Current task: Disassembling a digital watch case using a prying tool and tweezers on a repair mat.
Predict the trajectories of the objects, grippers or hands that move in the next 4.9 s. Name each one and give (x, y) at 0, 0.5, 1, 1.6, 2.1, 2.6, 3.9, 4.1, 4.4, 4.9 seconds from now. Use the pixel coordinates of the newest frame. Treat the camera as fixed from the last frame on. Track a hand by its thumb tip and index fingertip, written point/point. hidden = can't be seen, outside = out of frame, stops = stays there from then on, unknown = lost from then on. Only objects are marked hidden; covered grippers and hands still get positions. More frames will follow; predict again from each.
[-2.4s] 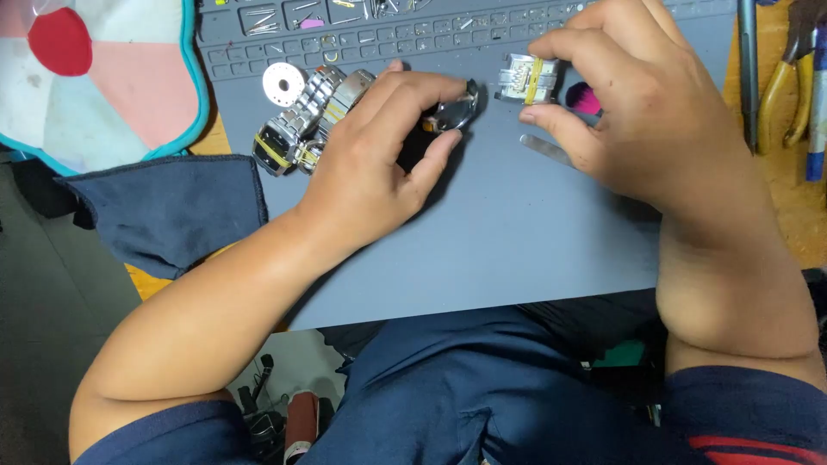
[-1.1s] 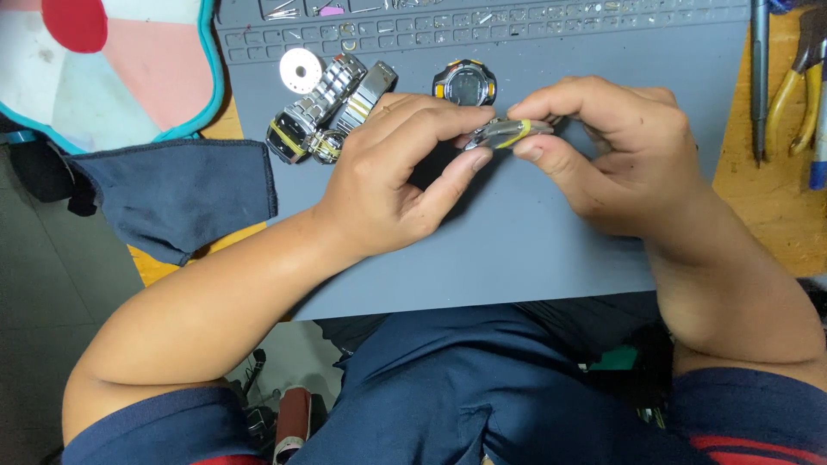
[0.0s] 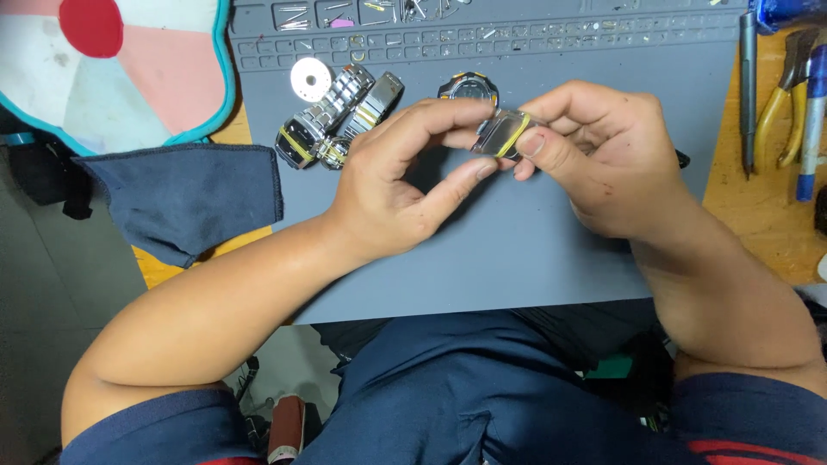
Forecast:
black and yellow digital watch case: (468, 89) (468, 89) (468, 89) (513, 81) (511, 139) (528, 173) (520, 185) (521, 186) (521, 176) (519, 177)
dark gray precision screwdriver: (747, 90) (747, 90) (747, 90) (747, 90) (747, 90) (747, 90) (816, 122) (790, 91) (761, 57) outside
metal tweezers: (587, 168) (587, 168) (587, 168) (587, 168) (587, 168) (613, 179) (637, 135) stops
left hand: (489, 163)/(485, 111) (515, 285)/(491, 268) (508, 273)/(481, 259) (495, 197)/(466, 191) (502, 163)/(517, 124) (528, 194)/(529, 163) (520, 203)/(519, 178) (520, 201)/(521, 182) (521, 192)/(522, 170) (520, 191)/(523, 168)

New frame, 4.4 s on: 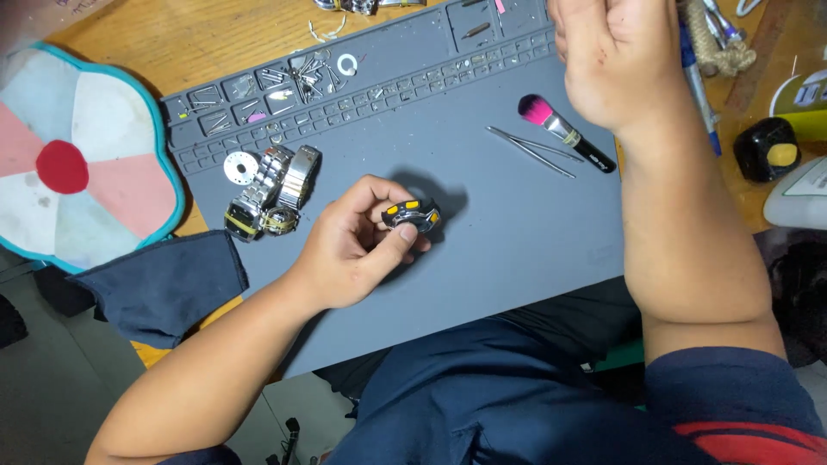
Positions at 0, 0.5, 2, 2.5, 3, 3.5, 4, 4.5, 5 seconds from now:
black and yellow digital watch case: (412, 216) (410, 216) (390, 210) (362, 216) (331, 224) (336, 210) (340, 197) (344, 184) (351, 187)
dark gray precision screwdriver: (594, 67) (540, 28) hidden hidden hidden hidden (447, 215) (473, 146) (493, 110)
small metal screwdriver bit: hidden hidden hidden (394, 202) (380, 196) (392, 214) (408, 228) (500, 139) outside
left hand: (412, 230)/(410, 210) (411, 229)/(411, 209) (391, 220)/(393, 189) (385, 207)/(397, 202) (367, 208)/(376, 201) (380, 220)/(387, 216) (393, 229)/(404, 224) (355, 201)/(346, 138) (340, 197)/(357, 138)
right hand: outside/(587, 41) (504, 5)/(506, 17) (481, 30)/(481, 33) (407, 195)/(409, 196) (416, 182)/(381, 153) (413, 213)/(379, 171) (425, 248)/(379, 178) (443, 162)/(430, 135) (479, 116)/(474, 79)

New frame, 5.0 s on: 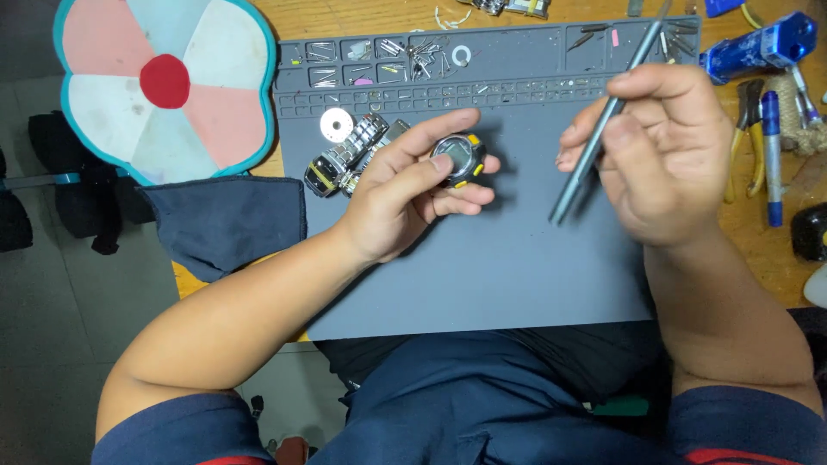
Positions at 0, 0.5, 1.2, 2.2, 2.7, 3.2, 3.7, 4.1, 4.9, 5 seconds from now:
black and yellow digital watch case: (457, 159) (444, 181) (449, 178) (459, 178) (463, 180) (460, 181) (454, 171) stops
dark gray precision screwdriver: (603, 121) (647, 172) (605, 217) (614, 215) (617, 223) (611, 213) (609, 211) (605, 214) stops
small metal screwdriver bit: (665, 9) (518, 144) (476, 185) (496, 171) (499, 173) (493, 168) (490, 172) (484, 179) stops
left hand: (448, 165)/(471, 116) (441, 170)/(482, 154) (452, 173)/(480, 153) (478, 191)/(485, 156) (474, 202)/(480, 174) (467, 193)/(474, 146) (452, 160)/(461, 151) (452, 160)/(459, 151) (462, 172)/(456, 150) (464, 173)/(456, 151)
right hand: (610, 117)/(619, 82) (601, 180)/(577, 155) (544, 223)/(521, 187) (570, 219)/(547, 184) (567, 221)/(547, 194) (564, 210)/(540, 185) (559, 210)/(535, 184) (555, 215)/(532, 184) (530, 208)/(522, 181) (526, 208)/(522, 181)

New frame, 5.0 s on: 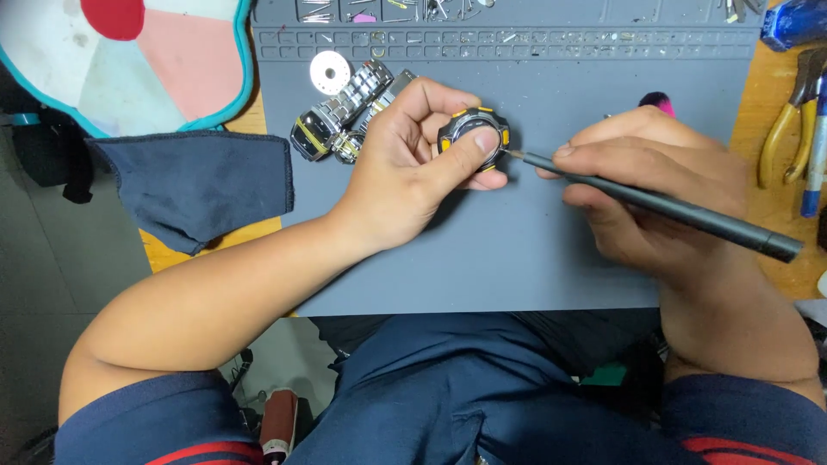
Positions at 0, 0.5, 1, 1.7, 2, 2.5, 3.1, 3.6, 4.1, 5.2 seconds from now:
black and yellow digital watch case: (474, 138) (470, 123) (479, 140) (477, 123) (484, 129) (483, 137) (481, 138) (488, 148) (491, 149) (481, 137)
dark gray precision screwdriver: (662, 204) (605, 223) (637, 221) (587, 227) (624, 226) (636, 218) (621, 223) (657, 230) (670, 229) (608, 244)
small metal screwdriver bit: (513, 154) (510, 136) (518, 157) (509, 134) (520, 141) (523, 152) (522, 153) (530, 159) (536, 161) (510, 162)
left hand: (489, 143)/(480, 115) (476, 119)/(465, 102) (495, 150)/(480, 124) (468, 121)/(469, 103) (482, 129)/(479, 101) (493, 144)/(505, 105) (493, 143)/(502, 108) (494, 147)/(509, 115) (494, 147)/(513, 115) (484, 128)/(499, 109)
right hand: (567, 194)/(562, 158) (547, 195)/(553, 173) (559, 193)/(552, 179) (543, 187)/(540, 175) (560, 199)/(563, 167) (559, 183)/(553, 176) (550, 182)/(542, 180) (585, 211)/(560, 186) (596, 213)/(573, 181) (545, 204)/(532, 193)

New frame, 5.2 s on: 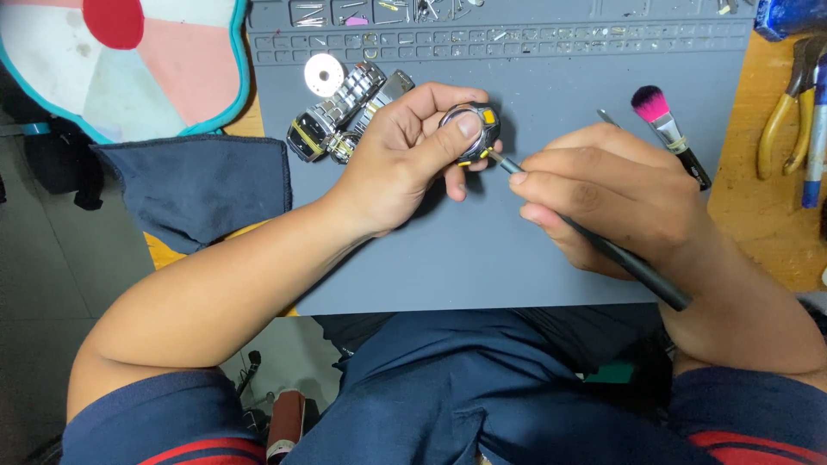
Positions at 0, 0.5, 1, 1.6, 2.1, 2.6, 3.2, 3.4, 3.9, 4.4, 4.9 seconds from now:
black and yellow digital watch case: (470, 133) (476, 137) (485, 141) (476, 136) (475, 132) (479, 136) (494, 155) (491, 165) (496, 169) (495, 140) (486, 139)
dark gray precision screwdriver: (593, 235) (630, 228) (644, 222) (624, 232) (597, 229) (612, 234) (650, 180) (606, 179) (585, 183) (656, 165) (630, 138)
small metal screwdriver bit: (496, 156) (518, 152) (522, 151) (518, 149) (509, 142) (517, 150) (598, 59) (580, 62) (560, 74) (611, 47) (626, 43)
left hand: (472, 124)/(488, 106) (469, 140)/(496, 101) (482, 150)/(497, 127) (480, 152)/(483, 130) (470, 142)/(481, 125) (473, 149)/(489, 131) (493, 177)/(502, 126) (500, 185)/(495, 143) (504, 184)/(502, 156) (491, 164)/(491, 116) (475, 145)/(500, 87)
right hand: (530, 197)/(519, 187) (567, 201)/(547, 182) (573, 197)/(551, 174) (557, 203)/(543, 183) (546, 197)/(531, 181) (563, 205)/(541, 184) (587, 182)/(585, 159) (523, 183)/(558, 155) (520, 164)/(534, 159) (602, 175)/(602, 128) (636, 149)/(608, 116)

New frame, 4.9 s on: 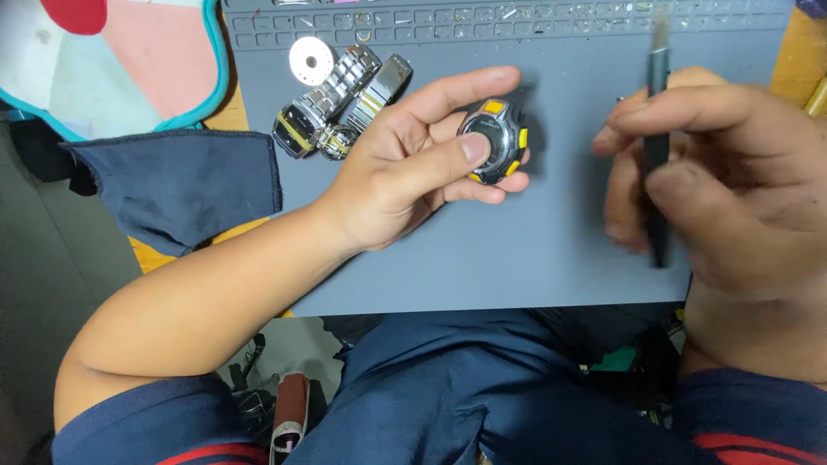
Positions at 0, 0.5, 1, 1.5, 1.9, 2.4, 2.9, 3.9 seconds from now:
black and yellow digital watch case: (492, 141) (487, 134) (494, 134) (497, 133) (494, 131) (487, 130) (491, 132) (499, 157)
dark gray precision screwdriver: (658, 142) (661, 174) (702, 164) (695, 205) (696, 204) (685, 207) (701, 212) (724, 121)
small metal screwdriver bit: (660, 31) (628, 66) (579, 125) (543, 147) (541, 138) (535, 129) (538, 135) (545, 156)
left hand: (480, 150)/(508, 80) (473, 140)/(486, 96) (482, 140)/(503, 90) (485, 145)/(496, 103) (492, 150)/(485, 108) (490, 155)/(471, 116) (491, 155)/(477, 119) (498, 172)/(489, 148)
right hand: (665, 156)/(634, 117) (680, 161)/(647, 142) (676, 176)/(630, 142) (595, 198)/(589, 148) (583, 196)/(592, 137) (578, 168)/(576, 142) (586, 160)/(579, 144) (615, 123)/(581, 138)

